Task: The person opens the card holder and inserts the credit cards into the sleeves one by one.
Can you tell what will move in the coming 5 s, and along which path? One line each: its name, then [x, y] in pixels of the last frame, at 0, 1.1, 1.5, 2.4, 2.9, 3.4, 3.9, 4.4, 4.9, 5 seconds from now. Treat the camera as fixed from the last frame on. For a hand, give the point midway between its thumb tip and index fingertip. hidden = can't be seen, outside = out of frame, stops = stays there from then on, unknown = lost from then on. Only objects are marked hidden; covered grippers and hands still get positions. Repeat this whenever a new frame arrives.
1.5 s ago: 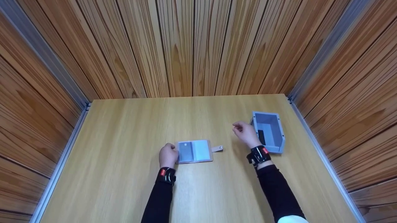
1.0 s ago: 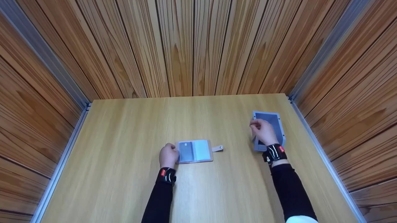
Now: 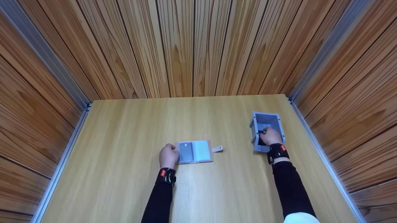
plain black card: [261, 138] [261, 137] [261, 137] [261, 136] [261, 135] [265, 129] [267, 120] [256, 114] [240, 118] [236, 119]
right hand: [265, 132] [267, 136] [267, 135] [267, 133] [266, 134] [274, 128] [276, 120] [265, 114] [249, 118] [245, 120]

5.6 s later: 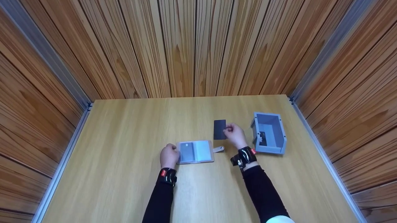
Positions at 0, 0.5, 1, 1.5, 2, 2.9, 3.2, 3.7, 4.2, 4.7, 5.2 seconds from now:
plain black card: [220, 129] [209, 139] [203, 145] [200, 150] [199, 151] [198, 150] [197, 150] [196, 150] [193, 150] [191, 151] [190, 151]
right hand: [228, 130] [218, 139] [211, 145] [208, 149] [207, 150] [205, 150] [205, 149] [204, 149] [201, 150] [199, 149] [198, 149]

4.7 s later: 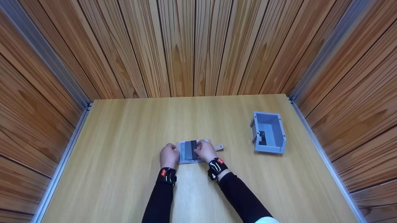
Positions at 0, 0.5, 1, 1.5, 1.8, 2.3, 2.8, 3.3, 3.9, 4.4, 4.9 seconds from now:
right hand: [199, 148] [197, 148] [197, 148] [198, 147] [199, 147] [201, 146] [212, 140] [224, 135] [242, 128] [259, 124] [266, 128]

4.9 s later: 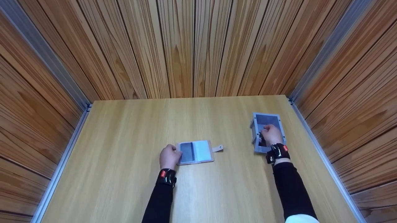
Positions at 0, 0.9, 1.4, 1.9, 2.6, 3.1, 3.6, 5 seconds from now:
black VIP credit card: [262, 139] [262, 139] [262, 139] [261, 139] [262, 138] [262, 137] [263, 134] [248, 124]
right hand: [266, 129] [267, 134] [267, 135] [267, 137] [267, 135] [269, 136] [271, 133] [258, 122]

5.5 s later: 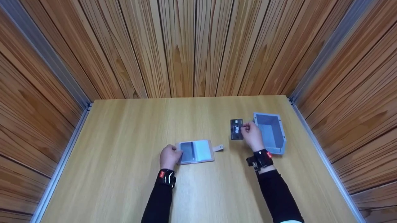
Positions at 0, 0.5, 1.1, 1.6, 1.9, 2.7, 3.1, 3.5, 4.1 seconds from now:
black VIP credit card: [236, 129] [222, 134] [208, 138] [203, 141] [202, 141] [194, 143] [191, 147] [190, 149] [190, 150]
left hand: [181, 151] [181, 147] [194, 141] [198, 142] [199, 142] [191, 143] [189, 146] [188, 148] [188, 151]
right hand: [246, 128] [231, 132] [217, 137] [212, 140] [211, 140] [214, 141] [214, 144] [214, 146] [213, 148]

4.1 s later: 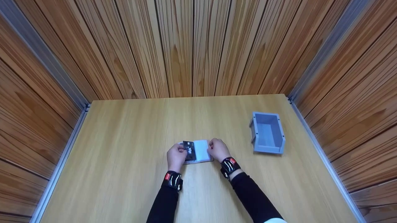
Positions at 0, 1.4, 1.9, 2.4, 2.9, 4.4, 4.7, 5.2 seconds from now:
black VIP credit card: [189, 151] [197, 151] [200, 150] stops
left hand: [187, 151] [195, 150] [198, 150] [195, 150] [185, 148] [177, 153] [178, 153] [180, 149]
right hand: [213, 148] [213, 148] [212, 148] [212, 148] [215, 144] [224, 148] stops

